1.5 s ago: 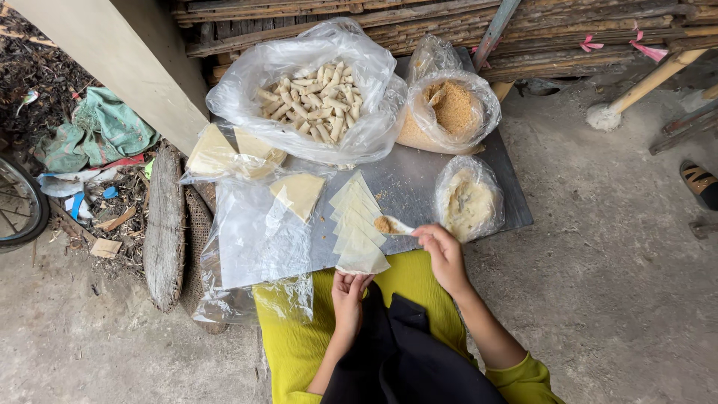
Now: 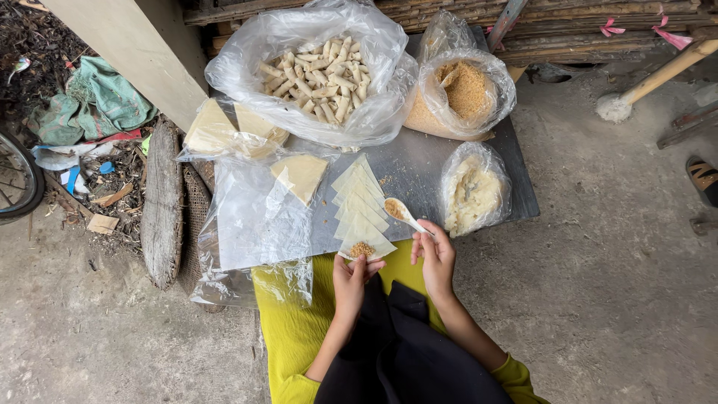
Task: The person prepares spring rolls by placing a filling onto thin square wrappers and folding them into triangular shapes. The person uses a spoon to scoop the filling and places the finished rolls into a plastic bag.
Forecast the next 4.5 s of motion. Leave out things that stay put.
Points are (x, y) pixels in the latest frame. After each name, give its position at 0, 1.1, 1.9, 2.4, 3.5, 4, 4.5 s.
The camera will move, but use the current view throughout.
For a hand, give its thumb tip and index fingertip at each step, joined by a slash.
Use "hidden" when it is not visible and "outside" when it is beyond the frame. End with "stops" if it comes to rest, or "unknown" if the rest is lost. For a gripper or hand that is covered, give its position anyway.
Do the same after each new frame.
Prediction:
white plastic spoon: (405, 215) (424, 202) stops
left hand: (362, 255)/(360, 251) (362, 257)/(359, 250) (366, 264)/(356, 244) (360, 262)/(361, 248) (360, 249)/(357, 242) (358, 233)/(355, 228) (362, 245)/(360, 236)
right hand: (422, 237)/(416, 222) (375, 259)/(387, 244) (378, 256)/(385, 242) (378, 253)/(379, 241) (371, 247)/(374, 241) (368, 231)/(373, 225) (372, 229)/(379, 222)

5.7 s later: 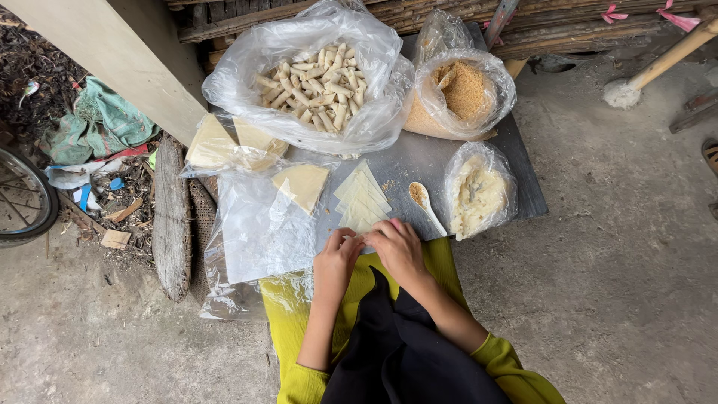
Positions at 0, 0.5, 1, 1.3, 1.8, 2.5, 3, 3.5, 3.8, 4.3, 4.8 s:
white plastic spoon: (425, 205) (425, 205) (425, 205) (425, 205) (425, 205) (425, 205) (425, 205) (425, 205) (419, 204) (416, 200) (477, 111)
thin triangular spring roll wrapper: (362, 237) (362, 237) (362, 236) (365, 233) (361, 230) (360, 225) (366, 196) hidden hidden hidden hidden
left hand: (361, 245)/(359, 239) (361, 244)/(358, 237) (362, 241)/(359, 235) (363, 241)/(359, 232) (362, 238)/(358, 229) (358, 230)/(354, 219) (355, 248)/(354, 239) stops
right hand: (369, 242)/(366, 236) (369, 240)/(367, 233) (369, 238)/(367, 231) (370, 238)/(369, 229) (368, 236)/(367, 228) (368, 232)/(365, 217) (367, 204)/(365, 193) (361, 133)/(361, 117) (419, 213)/(432, 201) (426, 205)/(433, 194) (497, 121)/(500, 121)

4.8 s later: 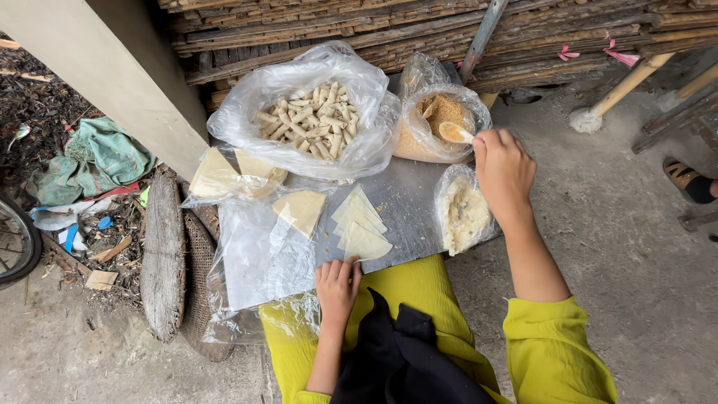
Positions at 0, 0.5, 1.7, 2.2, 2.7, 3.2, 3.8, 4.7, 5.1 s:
white plastic spoon: (460, 135) (451, 122) (371, 248) (368, 250) (375, 243) (372, 242) (410, 216) stops
right hand: (478, 143)/(481, 143) (465, 121)/(465, 120) (384, 247)/(383, 240) (386, 248)/(384, 241) (390, 247)/(390, 240) (390, 248)/(388, 241) (396, 245)/(404, 232) (375, 263)/(375, 241) (367, 258)/(367, 248)

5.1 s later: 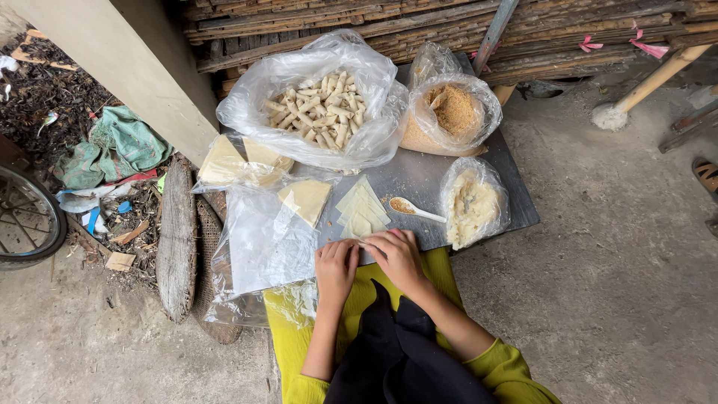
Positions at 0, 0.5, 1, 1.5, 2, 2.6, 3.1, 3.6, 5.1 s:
thin triangular spring roll wrapper: (361, 240) (362, 234) (361, 237) (359, 232) (359, 229) (356, 227) (356, 226) (357, 224) (355, 215)
left hand: (356, 248)/(353, 242) (353, 237)/(354, 232) (360, 242)/(357, 233) (359, 237)/(356, 230) (358, 237)/(356, 229) (355, 233)/(353, 227) (355, 231)/(354, 224) (354, 227)/(353, 220) (352, 241)/(349, 237)
right hand: (367, 249)/(368, 239) (364, 230)/(370, 226) (367, 244)/(368, 236) (365, 232)/(365, 228) (364, 232)/(363, 228) (364, 231)/(361, 223) (362, 230)/(360, 219) (362, 226)/(360, 218) (363, 216)/(357, 203)

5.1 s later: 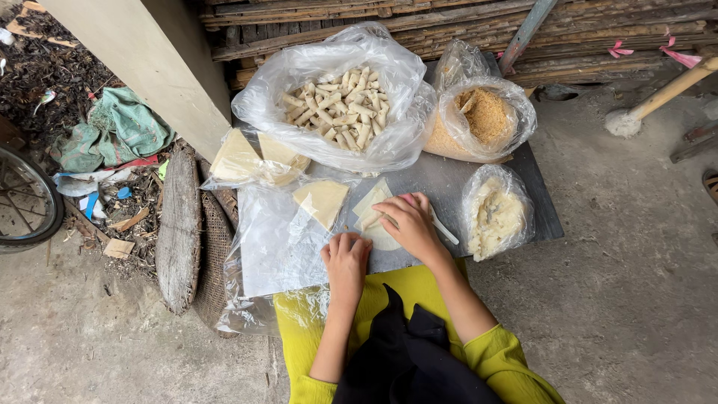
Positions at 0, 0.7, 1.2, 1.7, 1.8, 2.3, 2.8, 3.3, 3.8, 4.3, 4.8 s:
white plastic spoon: (442, 228) (442, 228) (437, 219) (434, 213) (438, 213) (511, 124) (501, 122) (504, 131) (414, 231) (405, 245) (405, 244)
thin triangular spring roll wrapper: (374, 220) (388, 200) hidden hidden hidden hidden hidden hidden hidden hidden hidden
thin triangular spring roll wrapper: (379, 236) (379, 236) (379, 236) (390, 232) (390, 230) (395, 242) (393, 241) (394, 242) stops
left hand: (369, 247)/(366, 242) (372, 248)/(367, 244) (378, 250)/(374, 239) (381, 245)/(379, 240) (380, 245)/(378, 241) (384, 261)/(383, 254) (384, 257)/(382, 252) (380, 258)/(382, 251) stops
right hand: (382, 221)/(376, 208) (381, 200)/(382, 192) (398, 186)/(399, 161) (447, 229)/(452, 221) (454, 225)/(457, 217) (521, 129)/(529, 128) (510, 129)/(516, 127) (517, 139)/(520, 136) (436, 236)/(435, 230) (421, 251)/(421, 242) (424, 251)/(422, 242)

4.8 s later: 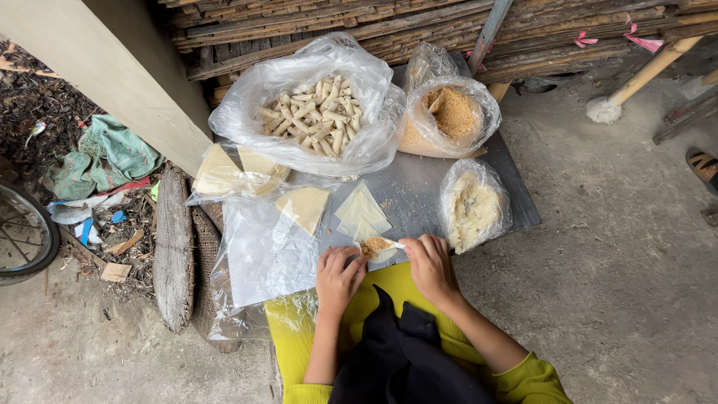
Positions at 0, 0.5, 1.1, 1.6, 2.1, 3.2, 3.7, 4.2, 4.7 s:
white plastic spoon: (385, 244) (386, 240) (403, 217) stops
left hand: (362, 262)/(363, 256) (361, 263)/(364, 254) (362, 262)/(363, 250) (363, 263)/(365, 253) (364, 263)/(366, 254) (364, 258)/(363, 251) (359, 240)/(356, 236) (362, 249)/(359, 240) (362, 253)/(361, 249)
right hand: (405, 248)/(403, 240) (408, 246)/(405, 239) (412, 233)/(424, 215) (387, 249)/(390, 246) (387, 250)/(391, 245) (377, 266)/(374, 248) (371, 237)/(372, 234) (375, 244)/(374, 231) (371, 251)/(372, 248)

